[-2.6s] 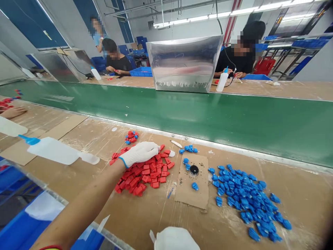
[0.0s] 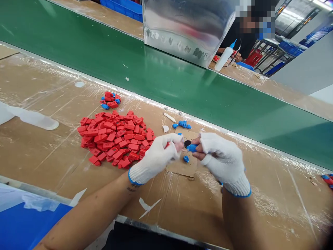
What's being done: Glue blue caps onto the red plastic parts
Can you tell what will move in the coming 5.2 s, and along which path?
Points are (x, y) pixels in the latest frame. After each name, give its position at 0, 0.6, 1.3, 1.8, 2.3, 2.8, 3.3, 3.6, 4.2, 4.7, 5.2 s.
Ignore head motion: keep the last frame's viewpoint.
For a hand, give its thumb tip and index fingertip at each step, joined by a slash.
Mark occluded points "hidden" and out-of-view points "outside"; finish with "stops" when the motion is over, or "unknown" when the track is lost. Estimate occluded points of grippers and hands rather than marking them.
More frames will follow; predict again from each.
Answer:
red plastic part: (168, 144) (161, 123) (163, 122) (166, 123) (167, 124) (176, 133) (180, 138) (179, 144) (182, 148) (182, 151) (205, 152)
blue plastic cap: (191, 148) (187, 144) (193, 143) (192, 143) (192, 143) (208, 138) (214, 140) (213, 143) (201, 148) (189, 151) (215, 148)
left hand: (182, 140)/(176, 148) (166, 117)/(166, 120) (168, 118)/(161, 126) (170, 123)/(163, 125) (170, 126)/(164, 125) (176, 132)/(168, 132) (183, 142)/(180, 134) (183, 146)/(173, 139) (182, 139)/(184, 153) (183, 142)/(183, 154) (186, 142)/(197, 156)
right hand: (194, 149)/(198, 154) (198, 148)/(192, 150) (198, 144)/(197, 145) (198, 145)/(195, 145) (198, 145)/(196, 144) (207, 141)/(221, 139) (211, 143)/(228, 143) (211, 145)/(228, 148) (200, 149)/(206, 153) (192, 152)/(197, 161) (230, 150)/(214, 148)

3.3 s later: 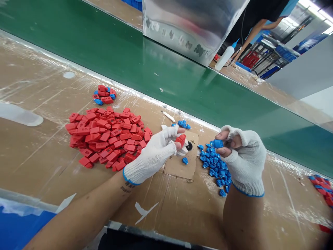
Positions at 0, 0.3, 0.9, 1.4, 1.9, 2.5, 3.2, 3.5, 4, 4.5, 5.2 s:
red plastic part: (181, 140) (183, 146) (189, 152) (188, 154) (214, 159) (247, 151) (264, 147) stops
blue plastic cap: (217, 144) (219, 147) (210, 152) (196, 156) (228, 155) (249, 148) (260, 145) stops
red plastic part: hidden hidden hidden hidden hidden hidden (154, 126) (167, 131) (170, 133) (155, 124) (165, 131)
left hand: (185, 145)/(182, 136) (186, 149)/(175, 141) (186, 142)/(186, 156) (187, 146)/(184, 158) (190, 146)/(199, 159) (144, 139)/(151, 139) (149, 129)/(155, 125) (160, 134)/(168, 130) (169, 140)/(175, 129) (156, 128)/(158, 117) (168, 134)/(163, 135)
right hand: (215, 147)/(233, 148) (215, 150)/(234, 153) (204, 154)/(212, 158) (195, 156)/(201, 167) (241, 159)/(221, 154) (210, 112)/(209, 108) (229, 157)/(222, 152) (207, 149)/(204, 150) (207, 146)/(208, 149) (228, 140)/(229, 142) (258, 145)/(259, 151)

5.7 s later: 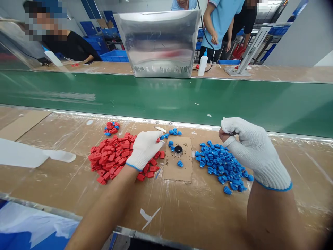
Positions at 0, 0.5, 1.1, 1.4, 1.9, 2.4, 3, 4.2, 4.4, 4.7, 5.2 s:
red plastic part: (158, 141) (157, 178) (162, 154) (158, 152) (140, 138) (139, 128) (142, 130) (162, 143) (164, 145) (163, 146) (163, 148)
blue plastic cap: (163, 138) (175, 165) (182, 148) (173, 150) (178, 142) (178, 148) (181, 147) (186, 135) (180, 138) (172, 140) (168, 146)
left hand: (159, 142)/(159, 143) (171, 164)/(172, 169) (179, 153)/(176, 156) (176, 152)/(167, 161) (141, 132)/(148, 134) (140, 126)/(141, 133) (141, 125)/(139, 135) (165, 148)/(161, 140) (167, 151)/(163, 146) (159, 145)/(166, 154) (159, 145)/(169, 154)
right hand: (225, 135)/(224, 138) (174, 166)/(177, 162) (179, 153)/(185, 149) (169, 154)/(177, 152) (179, 144)/(182, 146) (182, 148)/(179, 149) (184, 147)/(183, 146) (186, 138)/(189, 132) (181, 142)/(184, 137) (173, 144)/(175, 142) (168, 148)/(171, 152)

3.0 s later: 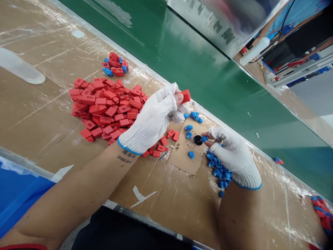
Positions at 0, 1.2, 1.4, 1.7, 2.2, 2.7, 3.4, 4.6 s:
red plastic part: (185, 97) (202, 130) (204, 134) (208, 137) (211, 142) (232, 161) hidden hidden
blue plastic cap: (204, 139) (250, 139) (250, 143) (240, 141) (219, 143) (242, 157) hidden hidden
left hand: (188, 89)/(175, 102) (204, 140)/(199, 125) (210, 145)/(200, 134) (213, 137)/(201, 147) (216, 139)/(206, 149) unknown
right hand: (207, 141)/(207, 139) (245, 143)/(268, 142) (244, 148)/(268, 149) (233, 145)/(252, 149) (219, 145)/(224, 154) (250, 167)/(227, 150) (250, 111)/(247, 116) (239, 138)/(235, 137)

